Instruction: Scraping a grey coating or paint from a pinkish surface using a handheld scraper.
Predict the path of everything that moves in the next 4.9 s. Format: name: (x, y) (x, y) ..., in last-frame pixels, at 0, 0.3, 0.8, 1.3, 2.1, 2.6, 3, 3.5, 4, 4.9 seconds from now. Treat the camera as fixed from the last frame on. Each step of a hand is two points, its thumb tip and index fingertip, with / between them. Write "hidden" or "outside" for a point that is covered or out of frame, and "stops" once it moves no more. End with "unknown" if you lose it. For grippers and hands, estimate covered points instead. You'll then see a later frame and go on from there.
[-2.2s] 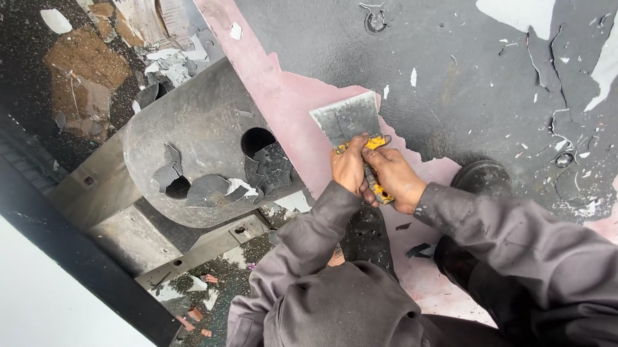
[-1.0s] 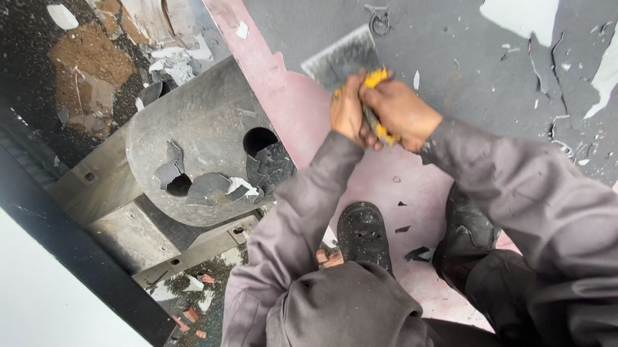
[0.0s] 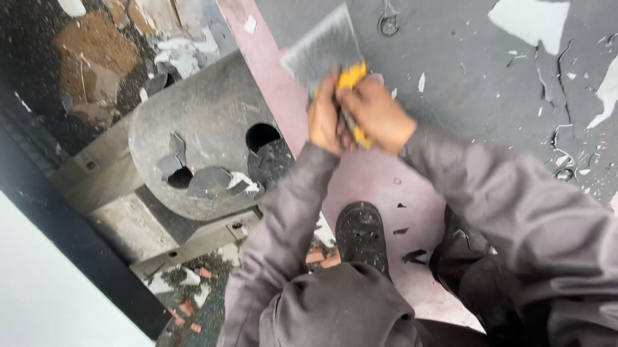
wide metal scraper with yellow handle: (335, 71) (386, 132) (280, 37) (351, 142) (349, 106) (343, 126) (359, 91) (366, 113) (359, 153) (393, 197)
left hand: (332, 76)/(360, 90) (335, 156)/(348, 153) (314, 183)/(325, 178) (330, 153)/(339, 153) (346, 97)/(354, 112) (346, 116)/(353, 117) (363, 83)/(367, 88) (367, 108)/(373, 128) (362, 152)/(367, 167) (397, 188)/(393, 194)
right hand: (341, 102)/(336, 115) (386, 146)/(379, 158) (283, 57)/(282, 72) (356, 151)/(347, 165) (350, 114)/(341, 128) (354, 132)/(346, 153) (372, 103)/(366, 120) (375, 126)/(370, 143) (369, 166)/(360, 177) (392, 205)/(373, 214)

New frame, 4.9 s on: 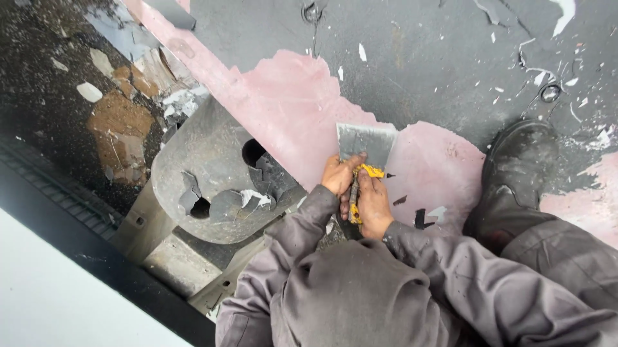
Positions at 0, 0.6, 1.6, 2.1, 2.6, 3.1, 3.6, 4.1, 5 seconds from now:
wide metal scraper with yellow handle: (363, 162) (387, 164) (397, 129) (396, 110) (394, 96) (297, 76) (361, 123) (337, 54) (354, 115)
large broad grey paint flake: hidden hidden (383, 108) (370, 101) (366, 93) hidden hidden hidden hidden
left hand: (361, 152)/(364, 159) (385, 151)/(386, 163) (392, 124)/(394, 136) (383, 115)/(384, 121) (378, 96)/(384, 107) (288, 84)/(327, 100) (337, 124)/(349, 125) (316, 50)/(329, 72) (336, 100)/(335, 111)
right hand: (364, 170)/(349, 183) (386, 167)/(378, 185) (399, 142)/(393, 160) (395, 123)/(388, 138) (391, 109)/(385, 125) (308, 88)/(325, 102) (362, 134)/(353, 148) (335, 69)/(329, 86) (358, 115)/(358, 126)

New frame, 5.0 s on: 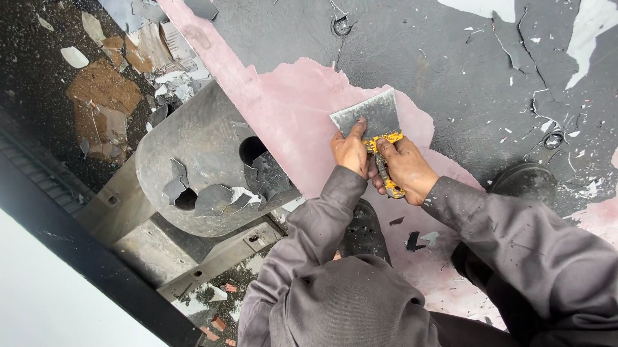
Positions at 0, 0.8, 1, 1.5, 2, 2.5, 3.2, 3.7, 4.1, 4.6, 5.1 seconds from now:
wide metal scraper with yellow handle: (374, 135) (363, 97) (362, 76) (577, 133) (429, 208) (426, 167) (453, 195) (446, 228) (456, 210) (458, 13) (439, 168)
long tapered grey paint flake: hidden hidden hidden hidden hidden (438, 146) (453, 139) (440, 138) (452, 79) (340, 24) (340, 24)
left hand: (358, 117)/(353, 127) (345, 87)/(343, 91) (344, 64)/(345, 61) (438, 167)/(438, 184) (406, 205)/(407, 210) (410, 162)/(410, 168) (407, 165)/(396, 169) (460, 155)/(442, 162) (476, 99)/(468, 120) (338, 123)/(342, 124) (411, 153)/(388, 172)
right hand: (380, 137)/(377, 147) (370, 111)/(367, 121) (370, 77)/(366, 93) (579, 175)/(570, 174) (442, 221)/(430, 227) (439, 176)/(430, 188) (459, 211)/(451, 217) (461, 239)/(456, 252) (467, 224)/(453, 235) (469, 24)/(455, 46) (447, 178)/(441, 195)

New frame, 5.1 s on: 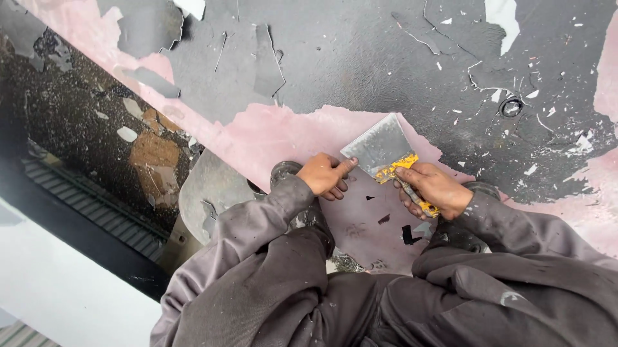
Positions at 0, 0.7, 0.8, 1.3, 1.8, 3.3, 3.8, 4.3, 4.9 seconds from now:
wide metal scraper with yellow handle: (391, 161) (402, 126) (399, 115) (404, 158) (378, 156) (326, 136) (286, 53) (322, 138) (315, 140)
small white triangular paint chip: hidden hidden hidden (355, 70) (351, 21) stops
left hand: (354, 156)/(346, 176) (328, 108)/(318, 117) (324, 102)/(315, 100) (337, 89)/(338, 70) (341, 185)/(349, 157) (311, 127)/(319, 133) (264, 58)/(281, 75) (304, 124)/(315, 132) (301, 118)/(309, 127)
right hand: (400, 169)/(401, 186) (400, 139)/(411, 156) (395, 134)/(414, 151) (411, 184)/(405, 188) (386, 175)/(380, 186) (324, 153)/(320, 162) (293, 79)/(293, 93) (317, 157)/(314, 162) (305, 158)/(306, 168)

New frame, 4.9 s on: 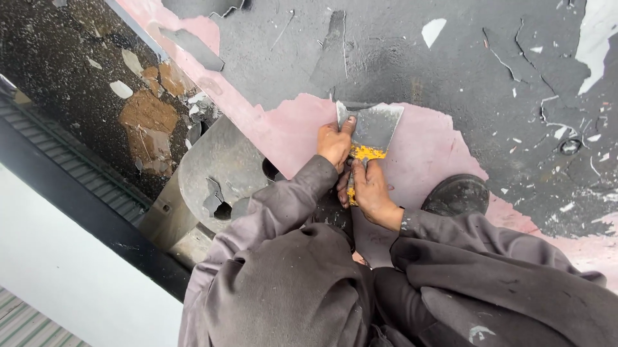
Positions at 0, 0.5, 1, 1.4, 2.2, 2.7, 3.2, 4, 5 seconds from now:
wide metal scraper with yellow handle: (365, 143) (372, 131) (367, 142) (349, 89) outside outside (191, 16) (269, 164) (263, 154)
left hand: (353, 117)/(356, 126) (352, 110)/(361, 116) (350, 128)/(360, 133) (325, 69)/(329, 85) (335, 150)/(343, 146) (333, 163)/(343, 162) (281, 151)/(297, 144) (260, 166)/(268, 166) (252, 148)/(271, 155)
right hand: (355, 161)/(352, 170) (371, 156)/(363, 159) (366, 158)/(360, 164) (338, 108)/(333, 118) outside outside (210, 21)/(228, 24) (281, 171)/(285, 183) (267, 166)/(273, 174)

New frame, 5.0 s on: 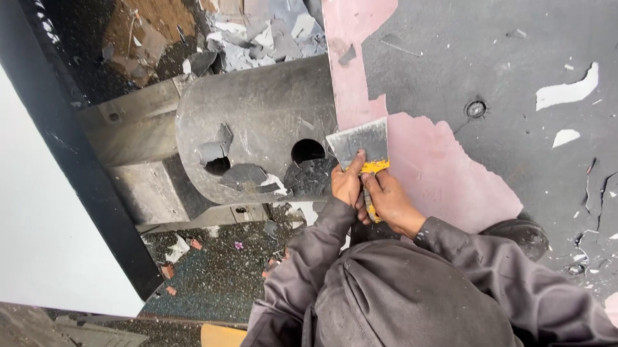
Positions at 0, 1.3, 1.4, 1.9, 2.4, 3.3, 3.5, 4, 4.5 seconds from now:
wide metal scraper with yellow handle: (365, 159) (406, 95) (400, 98) (373, 142) (382, 109) (369, 116) (371, 108) (360, 114) (386, 102)
left hand: (361, 149)/(366, 163) (402, 87)/(402, 102) (397, 100)/(397, 113) (365, 135)/(359, 147) (376, 105)/(366, 115) (364, 103)/(363, 112) (364, 101)/(363, 108) (355, 99)/(355, 104) (378, 80)/(379, 83)
right hand: (366, 174)/(362, 182) (410, 110)/(398, 127) (404, 122)/(394, 141) (377, 158)/(370, 178) (384, 128)/(376, 148) (372, 128)/(364, 147) (374, 123)/(366, 143) (369, 124)/(365, 144) (391, 109)/(384, 130)

